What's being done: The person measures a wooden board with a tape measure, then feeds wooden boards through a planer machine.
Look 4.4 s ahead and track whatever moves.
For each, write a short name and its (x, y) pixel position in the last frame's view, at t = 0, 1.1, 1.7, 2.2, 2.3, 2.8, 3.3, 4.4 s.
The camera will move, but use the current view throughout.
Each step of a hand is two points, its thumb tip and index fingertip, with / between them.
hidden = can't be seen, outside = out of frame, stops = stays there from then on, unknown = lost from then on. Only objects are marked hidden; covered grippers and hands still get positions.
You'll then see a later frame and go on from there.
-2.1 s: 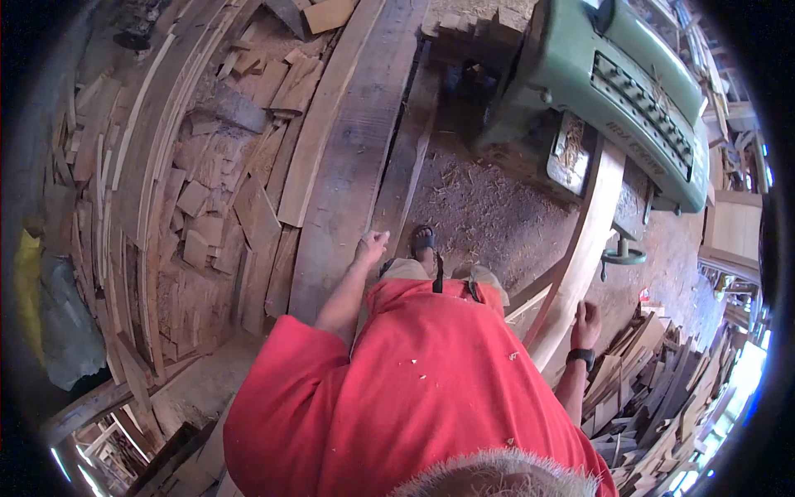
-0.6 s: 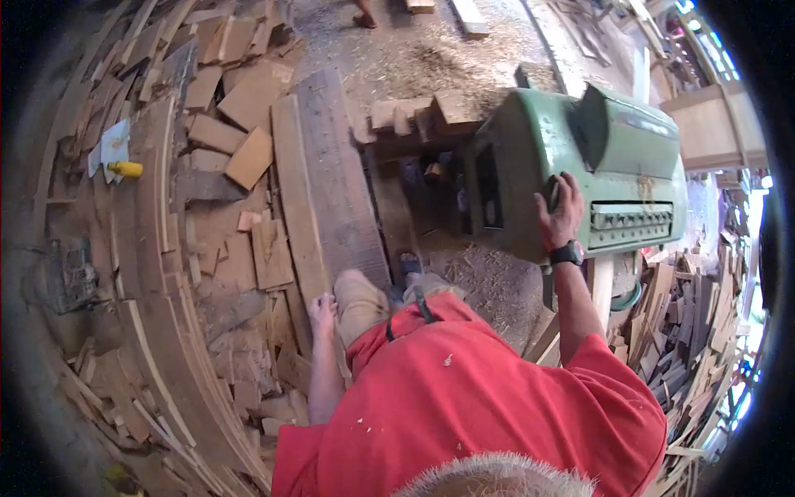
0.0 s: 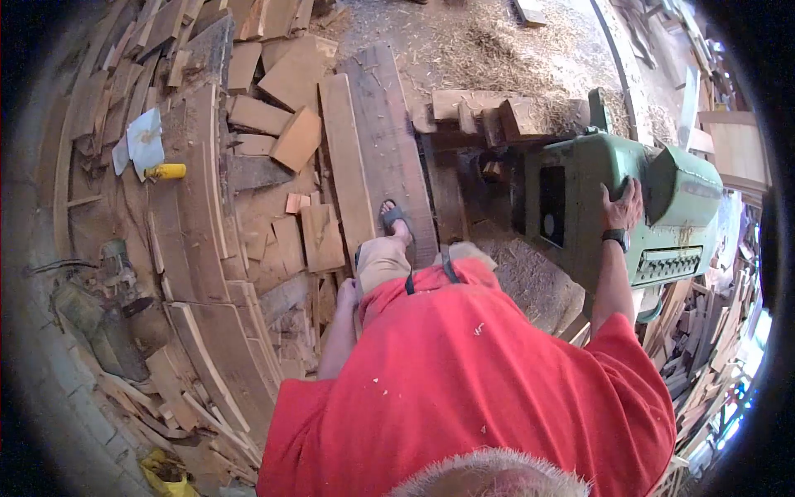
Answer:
long pale wooden plank: (631, 87) (631, 87) (631, 87) (631, 87) (631, 87) (631, 87) (631, 87) (605, 11)
left hand: (358, 276)/(360, 280) (348, 150)/(347, 160) (357, 64)/(356, 72) (335, 90)/(329, 98) (344, 71)/(338, 80) (412, 15)/(403, 20) outside outside/(584, 6)
right hand: (605, 187)/(632, 178) (607, 147)/(634, 139) (606, 139)/(633, 132) (616, 138)/(637, 137) (615, 139)/(638, 138) (625, 153)/(642, 152) (627, 154)/(643, 168) (592, 136)/(617, 166)

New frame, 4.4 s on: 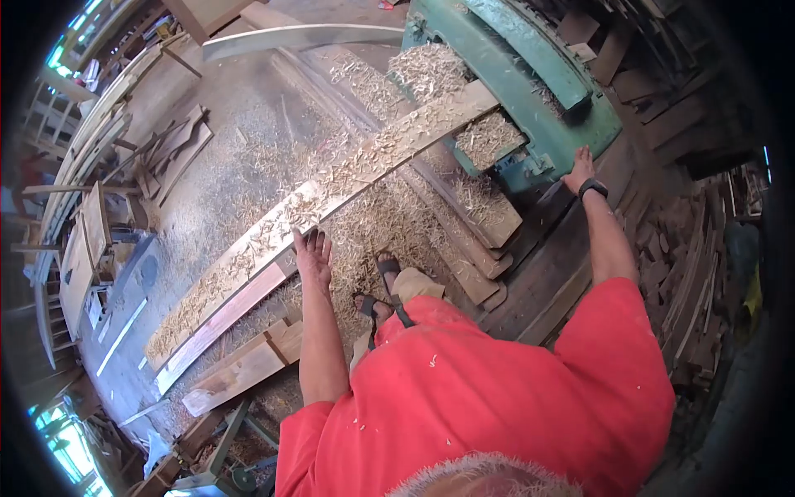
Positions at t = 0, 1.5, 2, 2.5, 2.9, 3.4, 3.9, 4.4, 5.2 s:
long pale wooden plank: (317, 201) (275, 237) (288, 228) (315, 211) (303, 211) (322, 190) (322, 192) (308, 217) (298, 232)
left hand: (293, 232)/(307, 230) (288, 234)/(301, 231) (303, 226)/(314, 223) (286, 235)/(297, 229) (281, 231)/(300, 222) (309, 206)/(334, 208) (323, 207)/(330, 206) (294, 204)/(283, 208) (269, 238)/(286, 233)
right hand: (564, 180)/(580, 148) (557, 171)/(575, 149) (552, 166)/(567, 145) (560, 174)/(580, 149) (561, 169)/(584, 148) (553, 168)/(578, 155) (429, 288)/(443, 280) (423, 273)/(436, 268) (409, 141)/(414, 126)

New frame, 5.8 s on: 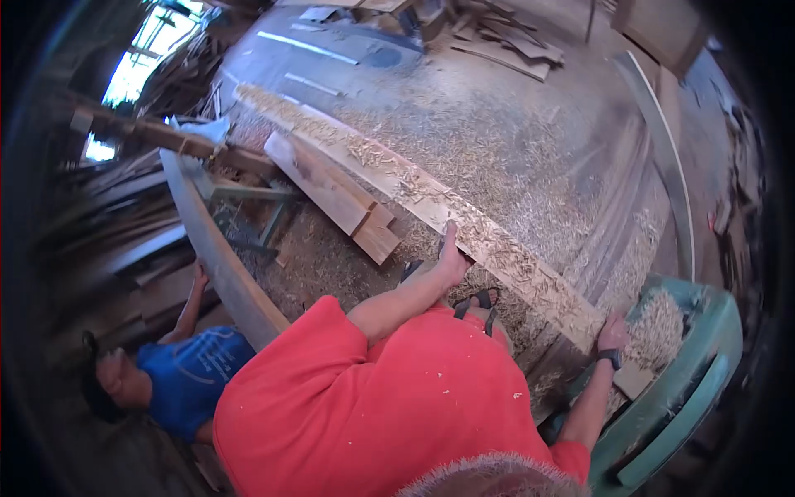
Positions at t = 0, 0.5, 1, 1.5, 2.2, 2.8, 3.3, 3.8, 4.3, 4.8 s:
long pale wooden plank: (453, 217) (444, 212) (450, 214) (453, 215) (462, 225) (450, 205) (434, 167) (440, 127) (443, 46) (442, 16)
left hand: (451, 223)/(472, 225) (457, 222)/(466, 232) (453, 217)/(465, 229) (453, 218)/(466, 226) (455, 214)/(465, 221) (451, 204)/(465, 207) (426, 165)/(442, 170) (438, 125)/(446, 132) (458, 53)/(450, 60) (461, 20)/(451, 26)
right hand: (613, 310)/(615, 317) (605, 299)/(605, 316) (601, 297)/(601, 310) (596, 294)/(596, 311) (590, 294)/(589, 305) (589, 288)/(586, 300) (576, 260)/(574, 273) (590, 221)/(591, 241) (577, 146)/(585, 172) (564, 113)/(568, 132)

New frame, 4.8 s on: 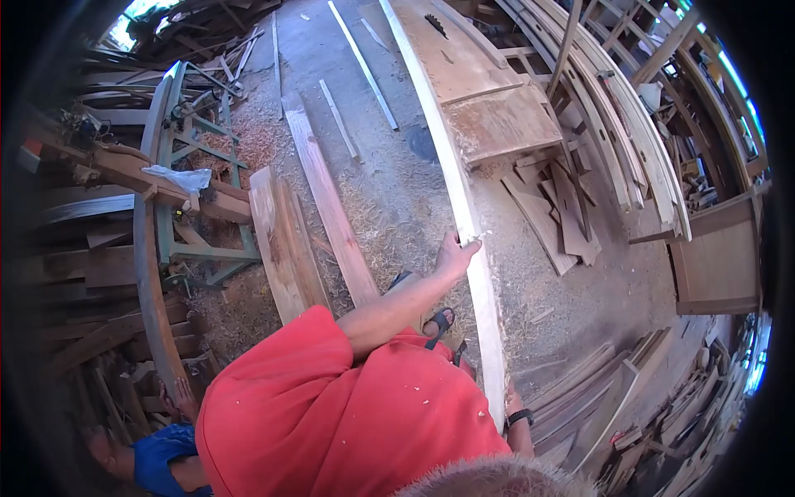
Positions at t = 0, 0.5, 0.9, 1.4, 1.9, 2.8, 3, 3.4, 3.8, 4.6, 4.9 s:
long pale wooden plank: (465, 217) (465, 162) (483, 125) (505, 137) (526, 171) (583, 263) (583, 263) hidden hidden hidden hidden
tapered pale wooden plank: (605, 420) (605, 420) (605, 420) (605, 420) (605, 420) (605, 420) (605, 420) (605, 420) (586, 456) (566, 450) (564, 449)
left hand: (476, 244)/(463, 239) (474, 202)/(479, 216) (474, 154)/(483, 177) (485, 128)/(491, 149) (529, 188)/(523, 212) (594, 359)/(583, 359) (616, 357)/(612, 348) (644, 366)/(649, 343) (645, 364)/(648, 350) (656, 283)/(651, 277) (658, 271)/(651, 265)
right hand: (509, 380)/(505, 387) (515, 240)/(516, 266) (487, 119)/(491, 142) (451, 306)/(448, 315) (400, 373)/(397, 369) (430, 400)/(425, 394) (435, 397)/(430, 394) (490, 441)/(487, 435) (554, 439)/(549, 434) (630, 393)/(616, 409) (626, 393)/(615, 408)

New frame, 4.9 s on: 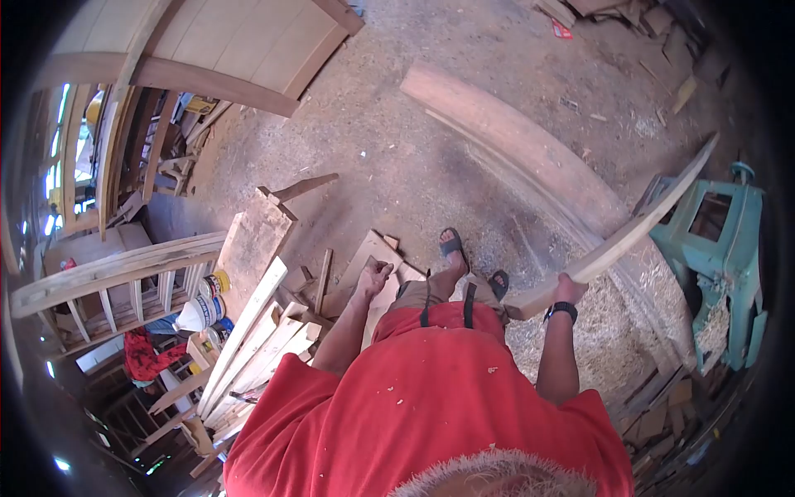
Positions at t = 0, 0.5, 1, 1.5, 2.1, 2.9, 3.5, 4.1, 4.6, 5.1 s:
tapered pale wooden plank: (615, 246) (634, 230) (630, 241) (644, 234) (644, 234) (644, 234) (644, 234) (644, 234) (655, 203) (642, 197)
left hand: (392, 264)/(387, 265) (396, 250)/(392, 252) (366, 167)/(364, 171) (327, 115)/(327, 121) (296, 41)/(297, 46) outside outside outside (657, 43)/(650, 42) (681, 70)/(674, 68)
right hand: (563, 272)/(580, 273) (563, 274)/(580, 278) (572, 273)/(598, 292) (439, 99)/(448, 100) (411, 108)/(424, 116) (427, 61)/(428, 72) (483, 68)/(483, 73) (670, 151)/(660, 151) (668, 219)/(656, 212) (650, 210)/(648, 209)

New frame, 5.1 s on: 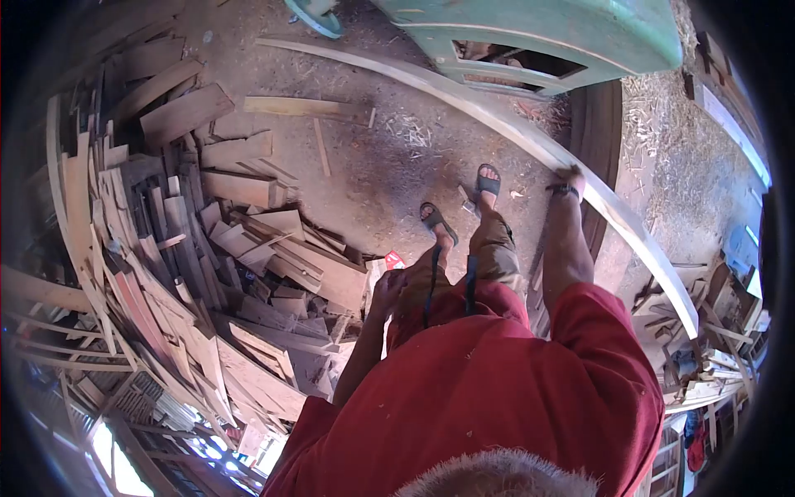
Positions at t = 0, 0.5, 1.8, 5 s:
tapered pale wooden plank: (540, 147) (499, 166) outside outside
left hand: (403, 274)/(405, 273) (381, 252)/(381, 250) (145, 18)/(166, 2) outside
right hand: (573, 163)/(569, 160) (544, 216)/(541, 211) unknown

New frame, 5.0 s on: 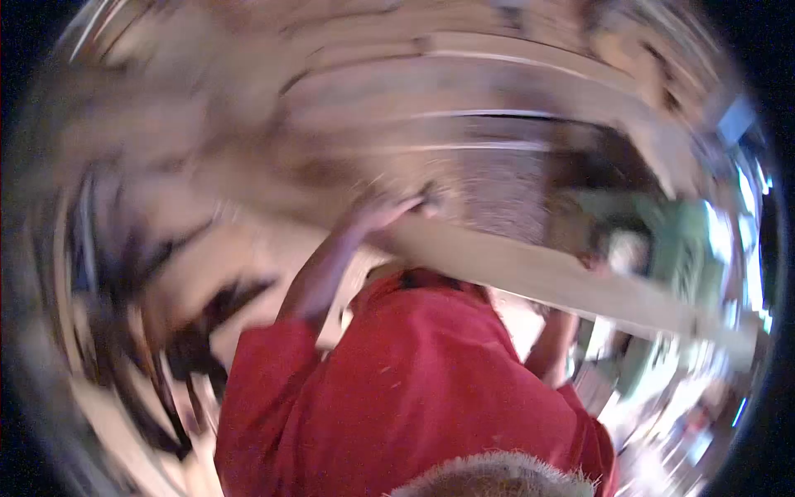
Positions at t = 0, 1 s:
tapered pale wooden plank: (503, 265) (517, 233)
left hand: (405, 206)/(409, 199) (297, 182)/(289, 191)
right hand: (598, 267)/(596, 269) (507, 248)/(487, 213)

